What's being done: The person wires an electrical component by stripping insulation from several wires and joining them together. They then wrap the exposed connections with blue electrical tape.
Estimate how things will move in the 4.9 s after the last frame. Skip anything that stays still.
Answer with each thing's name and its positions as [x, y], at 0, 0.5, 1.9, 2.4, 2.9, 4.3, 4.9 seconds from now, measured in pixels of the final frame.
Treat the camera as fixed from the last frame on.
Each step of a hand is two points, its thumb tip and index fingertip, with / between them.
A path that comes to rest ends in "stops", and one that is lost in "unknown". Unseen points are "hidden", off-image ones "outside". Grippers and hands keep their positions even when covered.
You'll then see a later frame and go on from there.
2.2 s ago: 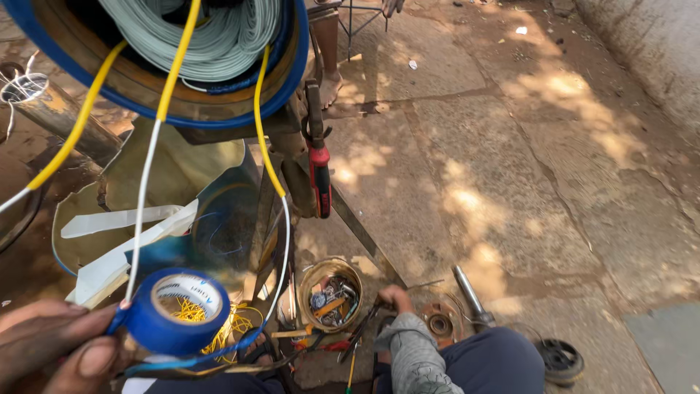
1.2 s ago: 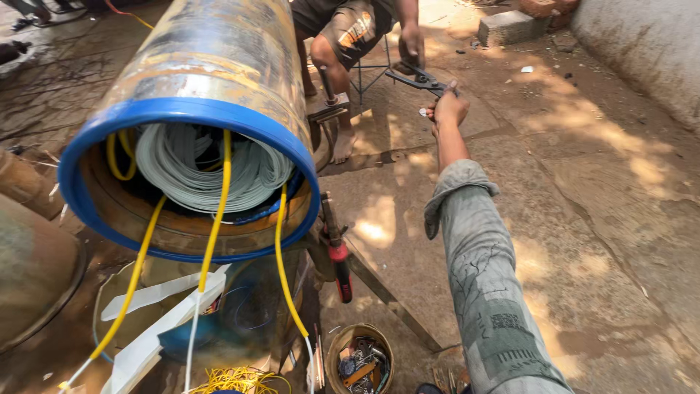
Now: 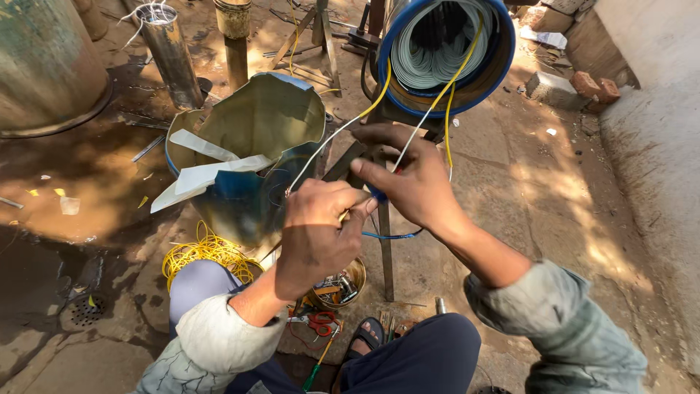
blue electrical tape roll: [378, 190] [371, 172] [415, 189] [402, 187] [395, 171] [421, 143] [414, 235]
black cable with spliced colored wires: [348, 219] [356, 218] [354, 217] [346, 216] [356, 216] [367, 213] [342, 221]
left hand: [370, 203]/[367, 201] [373, 212]/[381, 206] [382, 199]/[387, 190] [386, 184]/[389, 189] [390, 199]/[394, 196] [391, 194]/[399, 187] [365, 264]/[363, 246]
right hand: [369, 184]/[372, 158] [388, 210]/[382, 182] [410, 223]/[392, 178] [404, 190]/[385, 145] [399, 171]/[388, 138] [441, 161]/[438, 145] [412, 266]/[413, 235]

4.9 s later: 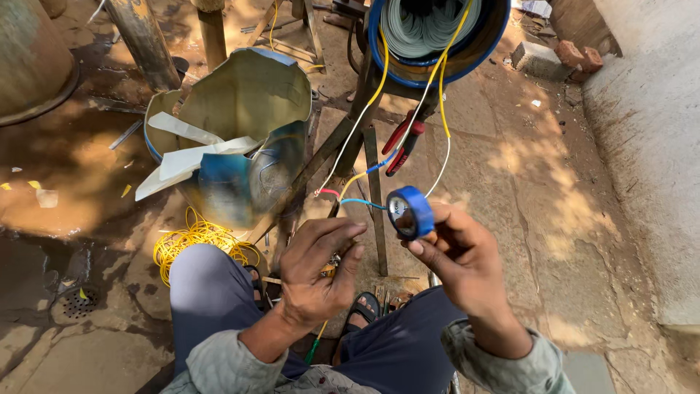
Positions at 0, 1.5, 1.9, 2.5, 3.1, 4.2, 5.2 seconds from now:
blue electrical tape roll: [409, 212] hidden hidden [382, 166] [356, 176] [379, 194] [354, 174]
black cable with spliced colored wires: [337, 204] hidden hidden [347, 205] [354, 216] [333, 210] [330, 219]
left hand: [363, 245]/[360, 227] [313, 203]/[317, 196] unknown
right hand: [409, 243]/[409, 213] [311, 224]/[325, 172] [351, 196]/[379, 130] [386, 193]/[392, 115] [361, 218]/[350, 151] [377, 221]/[351, 172] [346, 203]/[326, 165]

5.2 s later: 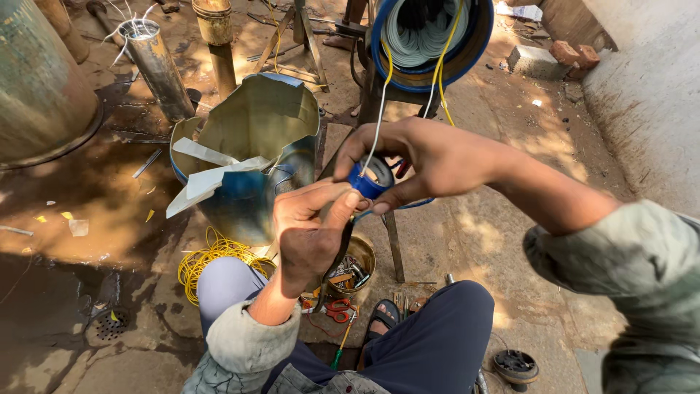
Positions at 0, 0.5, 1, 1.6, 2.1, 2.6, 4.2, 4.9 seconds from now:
blue electrical tape roll: [371, 176] [369, 176] [354, 169] [360, 170] [347, 176] [368, 181] [373, 183] [369, 172]
black cable with spliced colored wires: [350, 221] [350, 211] [351, 210] [351, 214] [356, 215] [355, 214] [356, 215] [365, 214]
left hand: [356, 194]/[360, 193] [366, 194]/[367, 192] [365, 195]/[366, 191] [366, 195]/[372, 195] [370, 201]/[373, 198] [367, 194]/[374, 180] [378, 202]/[380, 199] [381, 190]/[381, 191]
right hand: [365, 204]/[343, 170] [343, 181]/[332, 148] [337, 183]/[335, 149] [342, 180]/[335, 149] [359, 189]/[355, 161] [388, 207]/[380, 168] [389, 205]/[376, 168] [391, 191]/[387, 164]

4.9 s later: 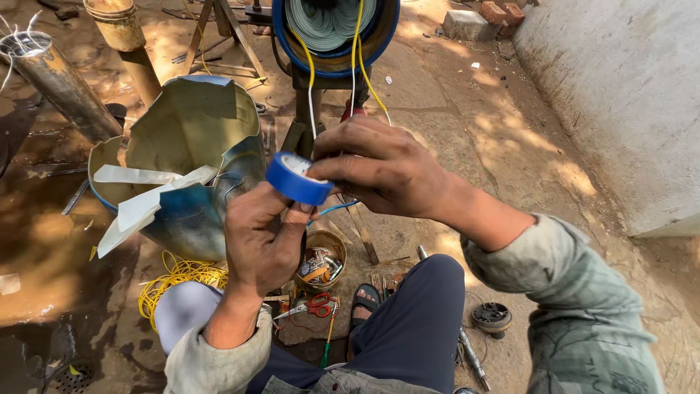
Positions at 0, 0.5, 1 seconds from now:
blue electrical tape roll: [299, 178] [330, 248] [339, 269]
black cable with spliced colored wires: [306, 221] [311, 223] [352, 196]
left hand: [315, 195]/[316, 196] [304, 214]/[300, 208] [281, 225]/[281, 219]
right hand: [327, 193]/[314, 168] [443, 150]/[445, 152] [333, 273]/[340, 267]

